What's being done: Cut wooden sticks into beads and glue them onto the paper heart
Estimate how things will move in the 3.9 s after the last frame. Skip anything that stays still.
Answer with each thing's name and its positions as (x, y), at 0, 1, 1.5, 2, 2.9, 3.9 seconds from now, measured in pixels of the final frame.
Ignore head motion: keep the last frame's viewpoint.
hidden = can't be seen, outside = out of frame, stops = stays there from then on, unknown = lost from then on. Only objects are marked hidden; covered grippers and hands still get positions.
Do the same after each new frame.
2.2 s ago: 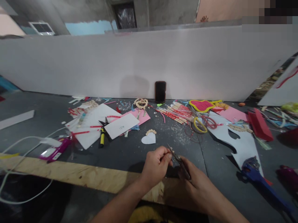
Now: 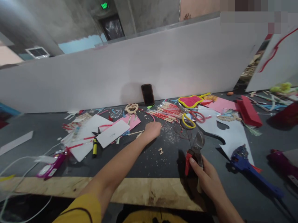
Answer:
red-handled pruning shears: (196, 155) (197, 157) (196, 154) (184, 154) (163, 155) (167, 161)
thin wooden stick: hidden (139, 133) (152, 146) (149, 152) (141, 157) (146, 164)

